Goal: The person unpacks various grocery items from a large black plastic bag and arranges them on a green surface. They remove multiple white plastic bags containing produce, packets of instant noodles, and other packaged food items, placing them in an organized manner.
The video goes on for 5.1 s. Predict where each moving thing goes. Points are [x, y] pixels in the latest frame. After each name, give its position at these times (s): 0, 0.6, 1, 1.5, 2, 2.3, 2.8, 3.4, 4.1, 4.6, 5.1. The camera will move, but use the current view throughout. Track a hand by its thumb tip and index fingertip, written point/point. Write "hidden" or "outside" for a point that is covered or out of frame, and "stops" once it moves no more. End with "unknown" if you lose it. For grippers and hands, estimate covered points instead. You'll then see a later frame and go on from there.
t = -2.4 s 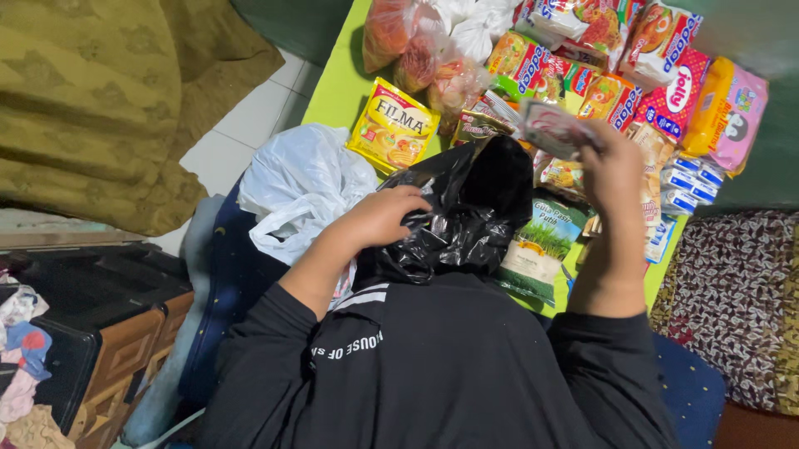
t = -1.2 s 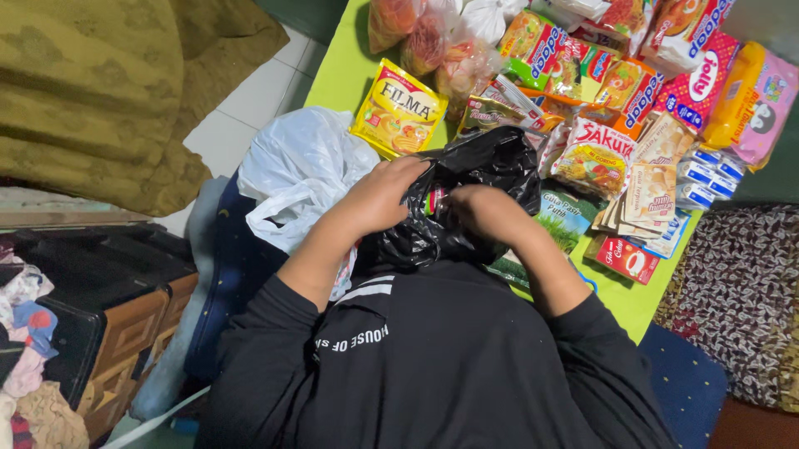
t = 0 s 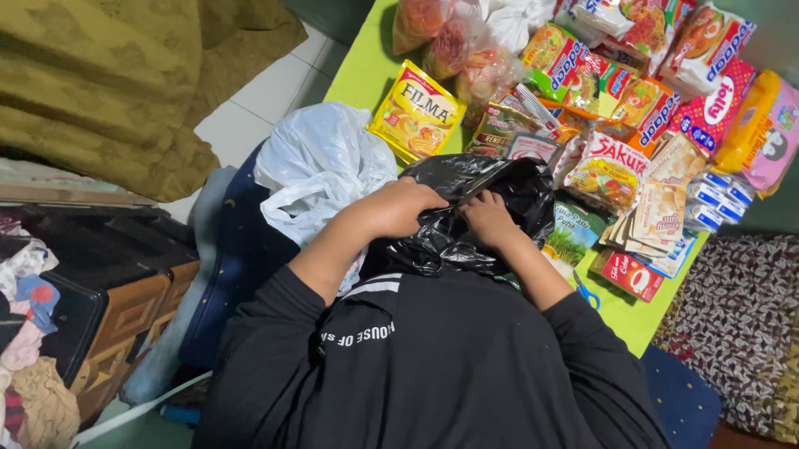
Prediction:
black plastic bag: [472, 212] [466, 242] [475, 240] [462, 211] [464, 207] [464, 206] [468, 222] stops
clear-wrapped brown block packet: hidden [484, 205] [474, 189] [405, 86] [364, 81] [376, 88] [373, 89] [369, 90] [369, 90] hidden hidden
clear-wrapped brown block packet: hidden hidden hidden hidden hidden hidden hidden hidden [456, 138] [356, 85] [375, 84]
left hand: [411, 220]/[445, 205] [461, 220]/[469, 175] [457, 206]/[462, 182] [396, 97]/[401, 72] [355, 84]/[353, 64] [361, 97]/[360, 84] [403, 92]/[399, 64] [450, 158]/[461, 124] [440, 138]/[442, 108] [350, 84]/[354, 79] [368, 94]/[366, 82]
right hand: [470, 222]/[461, 209] [502, 193]/[500, 177] [496, 187]/[491, 168] [456, 227]/[457, 214] [455, 229]/[456, 215] [459, 227]/[458, 208] [474, 239]/[477, 212] [481, 243]/[482, 224] [512, 174]/[506, 154] [495, 196]/[487, 187] [488, 204]/[482, 196]

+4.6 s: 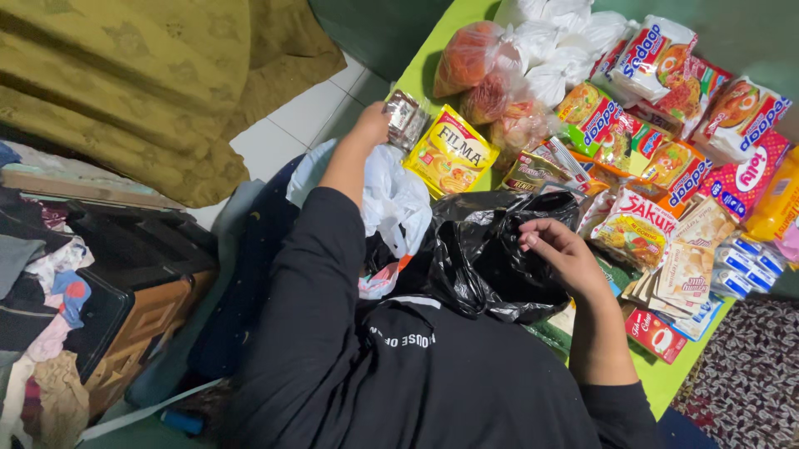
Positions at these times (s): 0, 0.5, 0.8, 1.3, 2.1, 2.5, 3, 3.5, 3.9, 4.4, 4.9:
clear-wrapped brown block packet: [403, 118] [420, 119] [421, 118] [420, 117] [426, 121] [434, 112] stops
green and white sachet: hidden hidden hidden hidden hidden hidden hidden hidden hidden [503, 263] [530, 177]
left hand: [391, 113]/[394, 108] [407, 124]/[405, 112] [405, 124]/[407, 108] [402, 118]/[403, 100] [405, 122]/[409, 100] [429, 103]/[434, 76] [469, 272]/[467, 241] [443, 233]/[474, 208] [442, 229]/[476, 206] [449, 238]/[482, 199] [454, 237]/[492, 231]
right hand: [531, 240]/[523, 229] [523, 246]/[516, 238] [522, 247]/[515, 238] [519, 247]/[512, 239] [518, 250]/[511, 242] [527, 247]/[523, 240] [490, 278]/[491, 257] [465, 284]/[470, 253] [462, 266]/[466, 257] [522, 266]/[521, 262] [545, 181]/[544, 177]

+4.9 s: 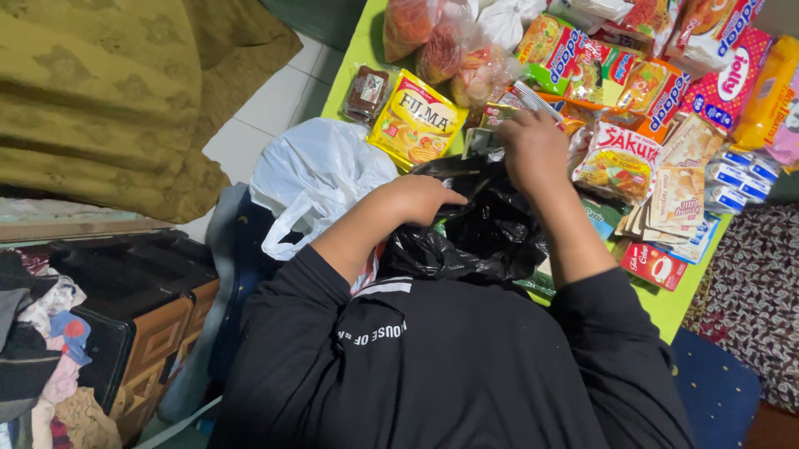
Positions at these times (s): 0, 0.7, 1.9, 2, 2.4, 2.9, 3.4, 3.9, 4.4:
black plastic bag: [472, 224] [468, 226] [474, 209] [474, 207] [477, 212] [481, 210] [484, 232] [473, 231] [483, 229]
green and white sachet: hidden hidden hidden hidden [448, 226] [512, 225] [496, 134] [477, 137] [475, 138]
left hand: [426, 215]/[465, 201] [425, 212]/[452, 204] [428, 213]/[456, 201] [428, 214]/[455, 203] [425, 209]/[458, 193] [426, 212]/[460, 209] [422, 223]/[454, 237] [429, 229]/[456, 231] [425, 218]/[465, 182]
right hand: [505, 140]/[503, 135] [499, 145]/[497, 136] [427, 230]/[434, 219] [427, 227]/[440, 213] [450, 236]/[459, 230] [553, 222]/[554, 213] [527, 138]/[527, 131] [495, 118]/[491, 110] [482, 220]/[470, 216]

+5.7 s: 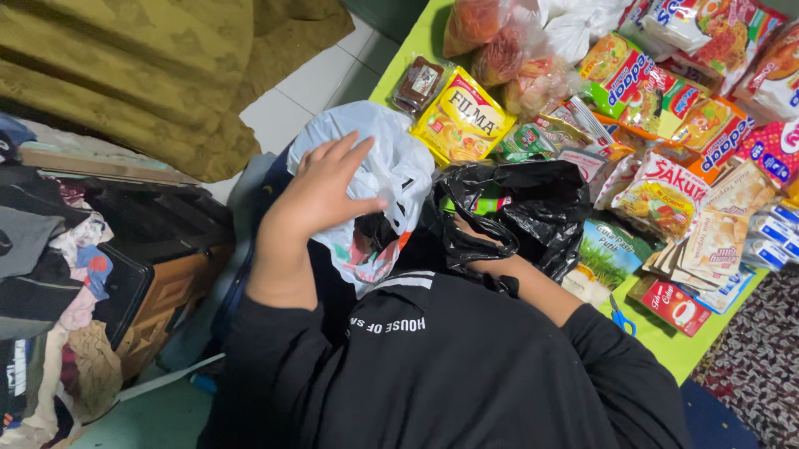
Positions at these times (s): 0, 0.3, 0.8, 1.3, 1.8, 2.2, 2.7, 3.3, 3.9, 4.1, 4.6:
black plastic bag: [512, 218] [512, 206] [509, 197] [500, 218] [489, 233] [481, 226] [481, 221] [480, 211] [464, 209] stops
large white plastic bag: [368, 175] [364, 173] [375, 161] [387, 159] stops
small clear bag of brownish spice: hidden hidden hidden [585, 232] [494, 156] [492, 161] [503, 160] [503, 160] hidden hidden hidden
left hand: [382, 204]/[372, 135] [381, 218]/[386, 150] [458, 226]/[450, 198] [421, 260]/[421, 258] [403, 257]/[404, 245] [398, 253]/[400, 243] [403, 232]/[419, 227] [392, 212]/[416, 168] [387, 215]/[410, 171] [390, 216]/[414, 171] [397, 211]/[421, 173]
right hand: [453, 240]/[443, 216] [456, 227]/[450, 195] [458, 224]/[447, 211] [634, 224]/[621, 212] [525, 147]/[525, 152] [509, 152]/[519, 153] [515, 214]/[511, 207] [451, 253]/[436, 237] [464, 220]/[462, 207] [449, 203]/[442, 189] [441, 217]/[438, 197]

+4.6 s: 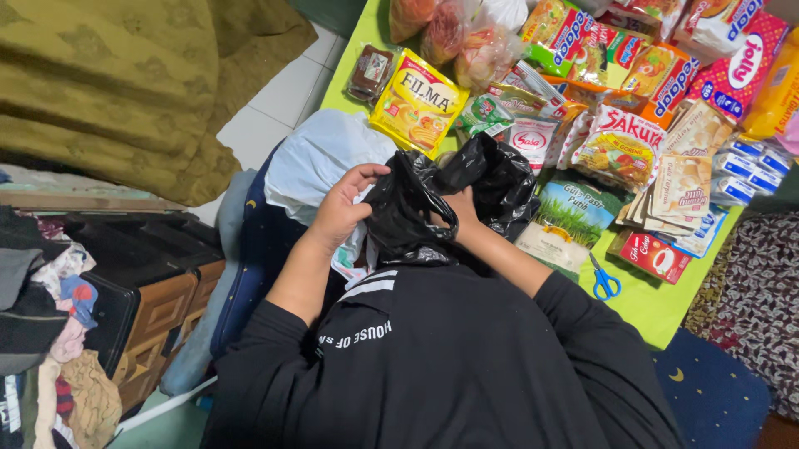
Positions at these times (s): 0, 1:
black plastic bag: [443, 193] [411, 216]
left hand: [370, 211]/[387, 170] [334, 210]/[326, 209]
right hand: [423, 211]/[417, 191] [538, 163]/[533, 171]

